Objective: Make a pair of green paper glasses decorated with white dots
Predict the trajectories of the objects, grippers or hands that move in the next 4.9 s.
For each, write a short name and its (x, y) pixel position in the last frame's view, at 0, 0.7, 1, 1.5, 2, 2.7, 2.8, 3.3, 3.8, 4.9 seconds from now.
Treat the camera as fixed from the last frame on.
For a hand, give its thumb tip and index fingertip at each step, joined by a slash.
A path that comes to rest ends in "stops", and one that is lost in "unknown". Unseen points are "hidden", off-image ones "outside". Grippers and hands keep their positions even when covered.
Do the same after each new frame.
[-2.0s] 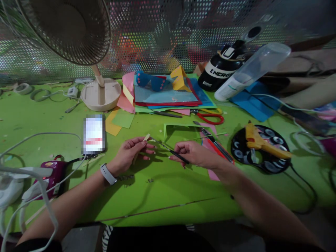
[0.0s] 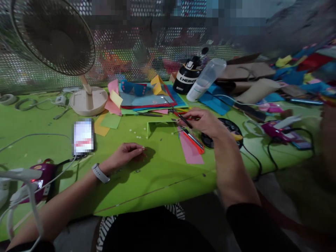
pale paper strip: (142, 148) (158, 148) (156, 154) (181, 105) (189, 108) (201, 112) stops
green paper glasses: (161, 126) (161, 126) (161, 126) (161, 126) (163, 109) (138, 131) (136, 132) (131, 148) (130, 154) (143, 154)
yellow glue gun: (236, 137) (236, 137) (236, 137) (236, 137) (236, 137) (236, 137) (236, 137) (236, 137) (236, 137) (220, 129)
left hand: (145, 150)/(146, 153) (162, 153)/(158, 136) (159, 160)/(157, 145) (153, 154)/(151, 142) (152, 152)/(151, 143) (142, 142)/(139, 147) (137, 142)/(135, 146) (125, 154)/(120, 153) (127, 157)/(124, 157) (123, 161)/(125, 156)

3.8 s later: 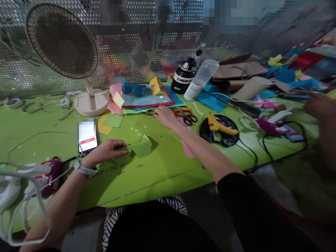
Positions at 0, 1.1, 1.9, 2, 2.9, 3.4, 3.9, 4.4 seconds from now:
green paper glasses: (132, 150) (145, 150) (150, 149) (149, 148) (149, 146) (151, 148) stops
yellow glue gun: (220, 127) (216, 125) (225, 118) (225, 117) (148, 160) stops
left hand: (129, 152)/(127, 153) (126, 156)/(128, 152) (133, 157)/(135, 148) (134, 156)/(136, 147) (132, 156)/(133, 150) stops
right hand: (155, 115)/(155, 115) (221, 133)/(219, 125) (222, 117)/(223, 116) (223, 115)/(215, 119) (146, 170)/(157, 164) stops

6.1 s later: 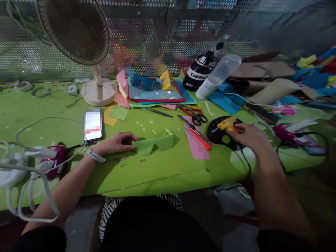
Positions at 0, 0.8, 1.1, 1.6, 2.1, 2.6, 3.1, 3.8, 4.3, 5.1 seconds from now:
green paper glasses: (154, 143) (168, 143) (173, 148) (178, 146) (170, 149) (171, 147) (170, 147) (167, 147) stops
dark metal tweezers: (161, 113) (161, 113) (161, 113) (161, 113) (159, 113) (178, 112) (177, 118) (171, 118) stops
left hand: (136, 149)/(137, 144) (151, 150)/(152, 144) (155, 154)/(156, 149) (164, 152)/(163, 148) (154, 158)/(153, 150) (154, 155)/(153, 148) stops
right hand: (227, 132)/(231, 129) (180, 124)/(179, 125) (180, 125)/(179, 127) (182, 120)/(181, 121) (163, 114)/(163, 114) (181, 110)/(175, 109) (171, 115)/(168, 118) (162, 119)/(161, 119) stops

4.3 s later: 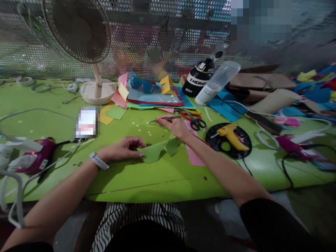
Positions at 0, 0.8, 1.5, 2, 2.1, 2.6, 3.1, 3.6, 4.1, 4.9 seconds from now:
dark metal tweezers: (166, 119) (166, 119) (166, 119) (168, 118) (168, 117) (170, 118) (172, 116) (179, 114) (176, 117) (175, 122)
right hand: (157, 120)/(157, 121) (157, 119)/(156, 120) (157, 120)/(156, 121) (159, 118)/(158, 119) (159, 118)/(158, 119) (160, 119)/(160, 119) (163, 117)/(162, 117) (170, 115)/(170, 116) (168, 120)/(166, 121) (166, 122)/(167, 124)

